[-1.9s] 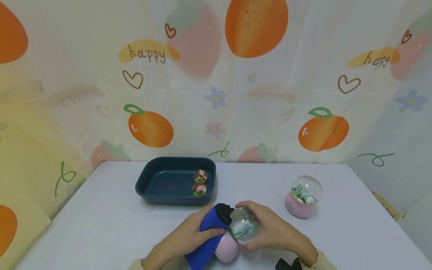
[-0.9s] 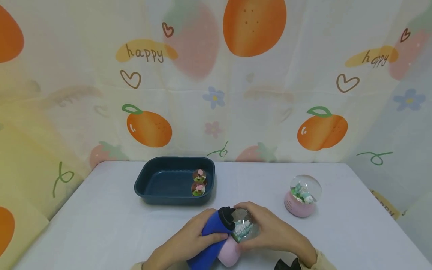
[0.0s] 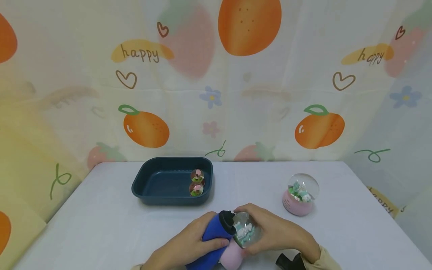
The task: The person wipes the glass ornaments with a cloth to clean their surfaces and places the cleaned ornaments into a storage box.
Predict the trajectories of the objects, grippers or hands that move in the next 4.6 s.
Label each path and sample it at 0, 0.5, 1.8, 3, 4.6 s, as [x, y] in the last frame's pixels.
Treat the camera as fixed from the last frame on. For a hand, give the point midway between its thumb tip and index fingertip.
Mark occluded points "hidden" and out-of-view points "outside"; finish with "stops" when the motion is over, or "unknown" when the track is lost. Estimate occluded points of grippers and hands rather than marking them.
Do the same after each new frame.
blue cloth with black trim: [212, 240] [206, 235] [201, 232] [207, 245] [203, 243]
snow globe with pink base: [240, 238] [235, 235] [234, 231] [230, 188] [155, 178]
left hand: [222, 228] [216, 218] [213, 217] [216, 246] [215, 262]
right hand: [234, 229] [231, 230] [231, 227] [229, 186] [152, 174]

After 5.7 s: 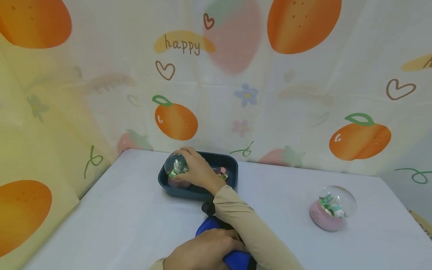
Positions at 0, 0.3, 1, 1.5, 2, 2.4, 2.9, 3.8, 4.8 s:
snow globe with pink base: [332, 208] [332, 208] [332, 208] [332, 208] [332, 208] [332, 208] [332, 208] [332, 207] [308, 204]
right hand: [171, 165] [182, 164] [215, 175] [241, 185] [261, 196] [278, 200] [307, 193] [329, 198] [300, 202]

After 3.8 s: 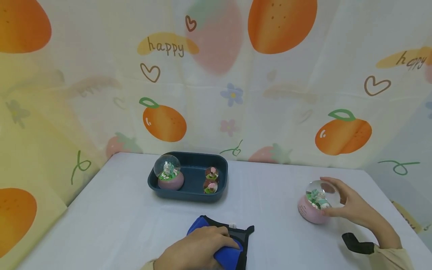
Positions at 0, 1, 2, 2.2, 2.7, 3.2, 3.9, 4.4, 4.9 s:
blue cloth with black trim: [222, 241] [221, 240] [220, 217] [223, 224] [233, 227] [227, 227] [217, 223] [229, 228] [219, 229]
snow globe with pink base: [318, 202] [294, 199] [253, 225] [250, 230] [253, 230] [251, 231] [246, 232] [251, 232] [245, 232]
left hand: [230, 263] [229, 240] [222, 199] [227, 206] [240, 220] [236, 215] [226, 207] [237, 217] [228, 211]
right hand: [315, 193] [287, 198] [246, 223] [242, 228] [239, 226] [240, 224] [237, 228] [238, 234] [238, 236]

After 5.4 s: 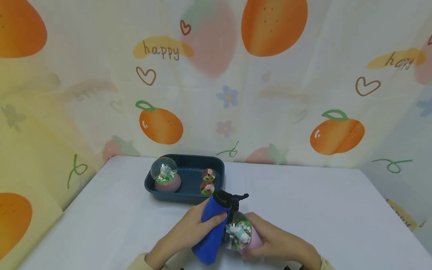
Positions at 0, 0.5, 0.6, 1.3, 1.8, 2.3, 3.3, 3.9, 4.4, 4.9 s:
blue cloth with black trim: [213, 226] [227, 224] [225, 225] [216, 221] [214, 222] [206, 221] [217, 221] [214, 227] [208, 226] [207, 227]
snow globe with pink base: [242, 233] [247, 233] [246, 235] [245, 221] [246, 222] [243, 227] [249, 219] [244, 230] stops
left hand: [221, 206] [233, 222] [232, 219] [224, 204] [221, 202] [215, 199] [224, 206] [223, 207] [220, 207] [219, 205]
right hand: [235, 236] [234, 234] [235, 237] [239, 224] [240, 223] [239, 227] [245, 221] [238, 228] stops

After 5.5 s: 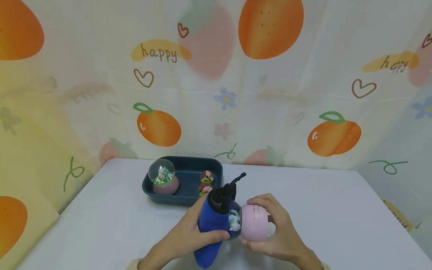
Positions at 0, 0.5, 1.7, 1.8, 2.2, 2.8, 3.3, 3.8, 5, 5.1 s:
blue cloth with black trim: [214, 224] [212, 221] [218, 217] [220, 217] [225, 221] [217, 229] [219, 230] [213, 235] [211, 226] [211, 225]
snow globe with pink base: [244, 221] [244, 216] [247, 216] [246, 217] [246, 226] [244, 236] [246, 230] [243, 247] [251, 219] [250, 217]
left hand: [221, 208] [219, 203] [225, 211] [227, 214] [230, 221] [227, 220] [225, 218] [223, 221] [217, 208] [218, 208]
right hand: [240, 220] [242, 214] [246, 213] [243, 216] [238, 224] [234, 233] [239, 230] [236, 246] [248, 216] [248, 214]

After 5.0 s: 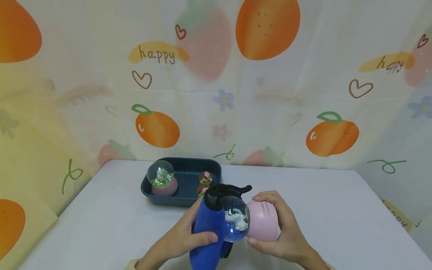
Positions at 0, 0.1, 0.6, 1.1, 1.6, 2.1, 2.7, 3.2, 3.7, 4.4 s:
blue cloth with black trim: [210, 227] [210, 226] [213, 221] [212, 220] [215, 220] [214, 219] [213, 220] [215, 222] [217, 228] [223, 233]
snow globe with pink base: [249, 220] [248, 217] [245, 215] [242, 214] [246, 212] [259, 211] [250, 224] [246, 230] [243, 231] [245, 240]
left hand: [216, 209] [217, 208] [214, 205] [211, 201] [215, 201] [216, 201] [215, 202] [217, 204] [224, 213] [230, 221]
right hand: [247, 216] [247, 214] [245, 211] [243, 215] [243, 213] [249, 207] [240, 219] [235, 225] [231, 224] [225, 233]

